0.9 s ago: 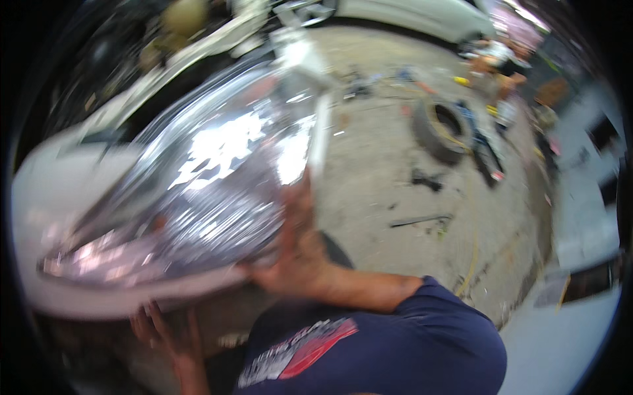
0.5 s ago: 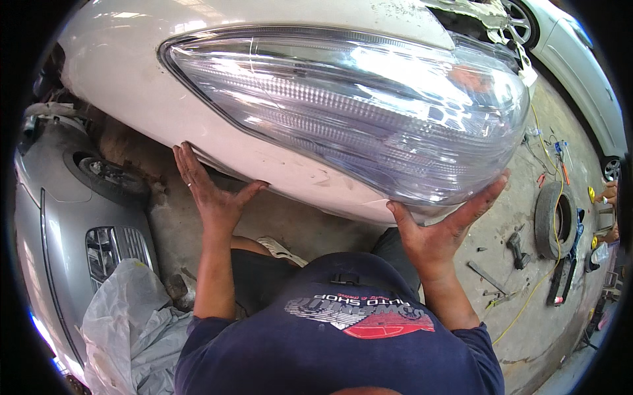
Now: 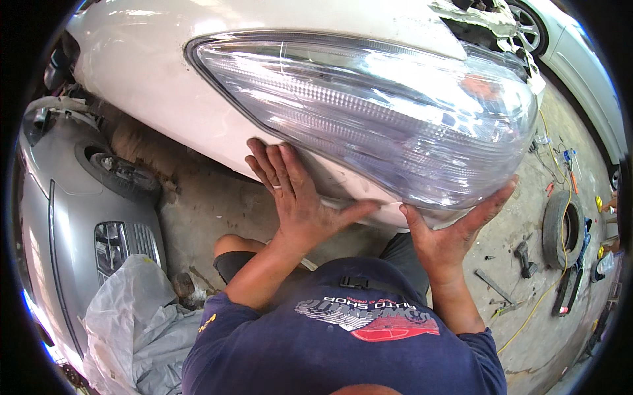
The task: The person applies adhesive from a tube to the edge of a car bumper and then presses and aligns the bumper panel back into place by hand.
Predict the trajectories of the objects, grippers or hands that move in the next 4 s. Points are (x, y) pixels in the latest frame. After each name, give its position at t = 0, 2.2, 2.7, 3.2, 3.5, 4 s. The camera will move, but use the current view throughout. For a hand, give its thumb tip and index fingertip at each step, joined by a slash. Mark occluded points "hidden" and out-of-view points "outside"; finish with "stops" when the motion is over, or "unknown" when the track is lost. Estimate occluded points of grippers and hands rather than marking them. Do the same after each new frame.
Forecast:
white car front bumper: (425, 217) (395, 215) (395, 215) (391, 219) (390, 222) (385, 218)
right hand: (404, 208)/(510, 185) (410, 213)/(486, 234) (385, 245)/(421, 225) (372, 244)/(412, 211) stops

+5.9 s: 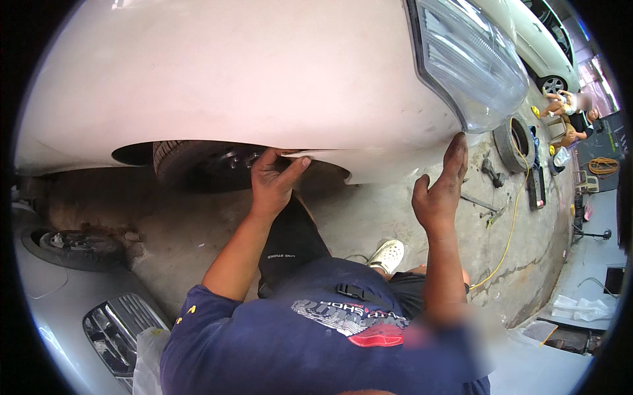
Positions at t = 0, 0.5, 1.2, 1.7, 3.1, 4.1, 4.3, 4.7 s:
left hand: (307, 161)/(299, 152) (307, 158)/(301, 150) (310, 151)/(303, 145) (293, 153)/(286, 141) (279, 149)/(277, 141) (279, 149)/(275, 136) (275, 150)/(269, 133) (274, 150)/(269, 136)
right hand: (429, 177)/(463, 138) (430, 176)/(463, 137) (429, 175)/(464, 137) (427, 177)/(463, 138) (416, 179)/(456, 138) stops

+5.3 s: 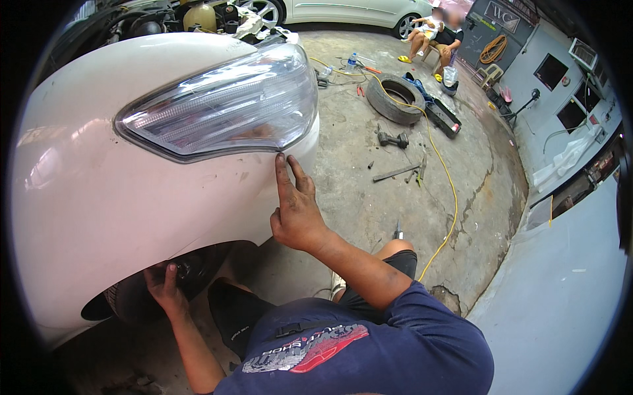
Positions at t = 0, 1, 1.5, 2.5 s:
left hand: (171, 264)/(158, 258) (173, 258)/(168, 251) (182, 255)/(175, 248) (177, 253)/(173, 248)

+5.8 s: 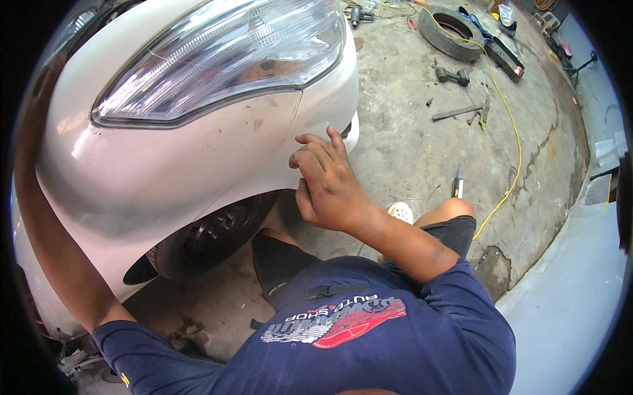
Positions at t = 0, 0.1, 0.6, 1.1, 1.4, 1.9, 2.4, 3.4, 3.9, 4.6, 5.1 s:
white car front bumper: (324, 114) (330, 104) (321, 126) (325, 124) (314, 122) (312, 131) (315, 129) (359, 113) (337, 130) (321, 115) (333, 109)
right hand: (311, 181)/(293, 156) (309, 176)/(294, 147) (290, 207)/(270, 183) (287, 201)/(276, 180) (315, 126)/(338, 96) (307, 100)/(394, 53) (305, 95)/(383, 49) (403, 114)/(442, 97) (398, 105)/(432, 89) (397, 104)/(425, 89) (403, 101)/(427, 90)

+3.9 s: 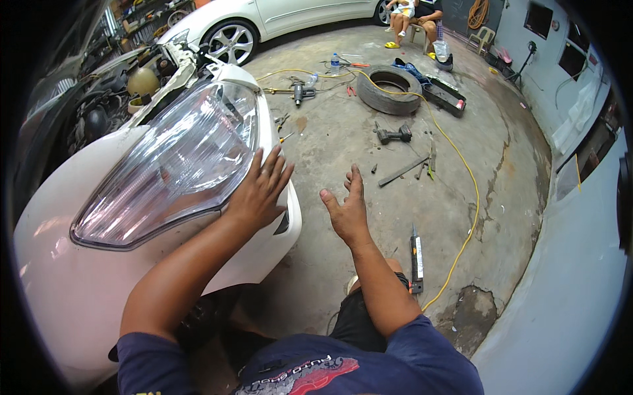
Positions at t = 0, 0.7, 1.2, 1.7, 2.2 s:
white car front bumper: (269, 229) (254, 216) (257, 214) (249, 222) (249, 223)
left hand: (284, 209)/(289, 165) (245, 290)/(261, 262) (247, 259)/(271, 230) (254, 316)/(275, 285) (257, 310)/(276, 276)
right hand: (322, 194)/(356, 168) (321, 193)/(349, 169) (324, 191)/(351, 169) (336, 193)/(361, 173) (328, 200)/(351, 177)

